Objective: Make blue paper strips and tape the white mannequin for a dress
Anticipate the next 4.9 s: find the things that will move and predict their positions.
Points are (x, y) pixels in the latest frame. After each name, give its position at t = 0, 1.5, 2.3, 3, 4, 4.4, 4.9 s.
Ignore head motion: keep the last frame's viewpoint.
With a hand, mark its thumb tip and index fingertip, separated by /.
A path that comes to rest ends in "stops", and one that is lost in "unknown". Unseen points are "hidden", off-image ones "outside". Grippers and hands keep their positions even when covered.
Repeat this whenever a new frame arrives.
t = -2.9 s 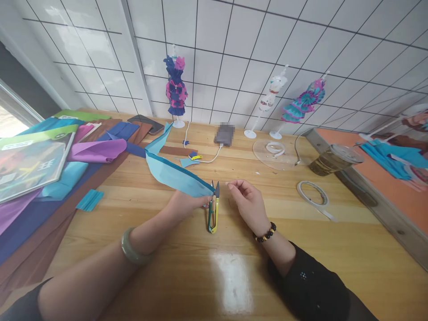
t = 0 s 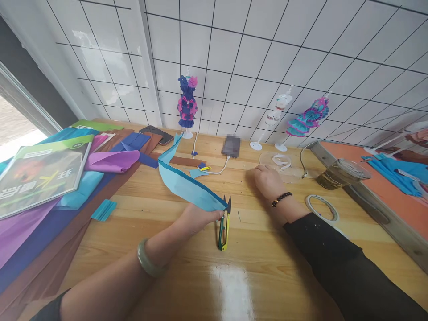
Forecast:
light blue paper strip with dark blue edge: (181, 183) (188, 188) (190, 185) (190, 185) (187, 182) stops
yellow and green thread snips: (224, 226) (252, 214) (254, 213) (252, 213) (244, 218) (244, 225) (244, 230)
left hand: (227, 213)/(225, 205) (232, 215)/(234, 219) (212, 193)/(214, 188) (211, 189)/(211, 186) (220, 201)/(206, 180) (220, 202)/(208, 179) (222, 207)/(212, 185)
right hand: (254, 175)/(250, 176) (233, 216)/(230, 214) (236, 210)/(236, 217) (235, 211)/(235, 218) (242, 205)/(233, 211) (238, 210)/(231, 214) (235, 212)/(228, 214)

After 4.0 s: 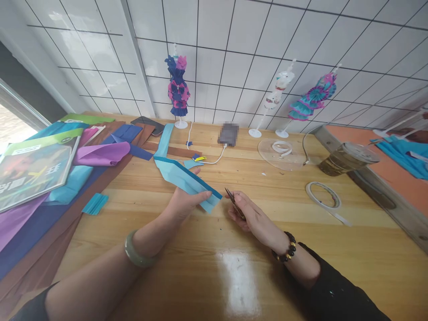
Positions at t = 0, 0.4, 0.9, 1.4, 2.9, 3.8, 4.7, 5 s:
yellow and green thread snips: (237, 208) (238, 215) (237, 220) (236, 219) (234, 217) stops
left hand: (212, 192)/(200, 170) (212, 192)/(201, 169) (215, 198)/(206, 175) stops
right hand: (235, 195)/(227, 202) (230, 200)/(225, 205) (228, 202)/(222, 205) (227, 203)/(222, 205) (227, 203)/(229, 216) (228, 203)/(232, 217) (227, 202)/(221, 207) (227, 202)/(221, 207)

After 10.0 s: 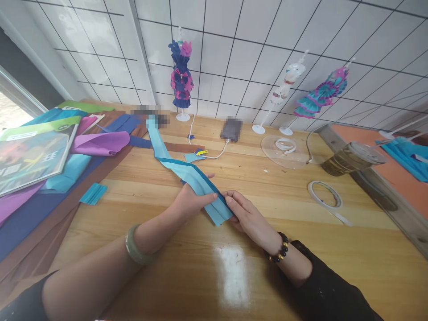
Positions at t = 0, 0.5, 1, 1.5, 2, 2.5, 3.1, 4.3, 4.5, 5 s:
light blue paper strip with dark blue edge: (187, 173) (189, 175) (189, 175) (190, 176) (190, 177) (190, 177) (191, 177) (195, 179) stops

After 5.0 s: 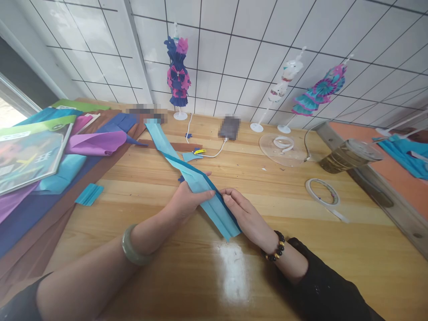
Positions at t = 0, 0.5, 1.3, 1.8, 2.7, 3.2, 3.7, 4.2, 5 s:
light blue paper strip with dark blue edge: (193, 178) (195, 181) (196, 181) (199, 186) (191, 189) (191, 180) (198, 175) (200, 181) (200, 182)
left hand: (216, 192)/(210, 173) (219, 195)/(212, 175) (219, 194)/(212, 175) (195, 172)/(200, 164) (157, 145)/(156, 135) (161, 145)/(188, 152) (216, 192)/(213, 184) (221, 196)/(216, 180) (221, 196)/(216, 180)
right hand: (225, 195)/(219, 197) (226, 195)/(219, 196) (226, 195)/(218, 195) (226, 197)/(217, 198) (222, 203)/(212, 206) (224, 198)/(216, 201) (225, 195)/(218, 199) (228, 195)/(217, 195) (228, 195)/(217, 194)

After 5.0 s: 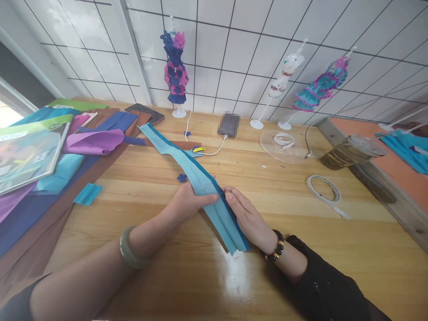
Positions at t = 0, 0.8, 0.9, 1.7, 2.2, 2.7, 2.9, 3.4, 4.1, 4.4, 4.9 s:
light blue paper strip with dark blue edge: (199, 180) (197, 180) (198, 180) (198, 180) (199, 180) (202, 184) (203, 187) stops
left hand: (220, 194)/(215, 178) (217, 192)/(213, 177) (217, 192)/(213, 177) (218, 193)/(214, 181) (214, 186)/(214, 180) (216, 190)/(214, 179) (218, 194)/(215, 180) (219, 195)/(216, 182) (219, 195)/(216, 179) (218, 195)/(215, 178) (212, 186)/(210, 174)

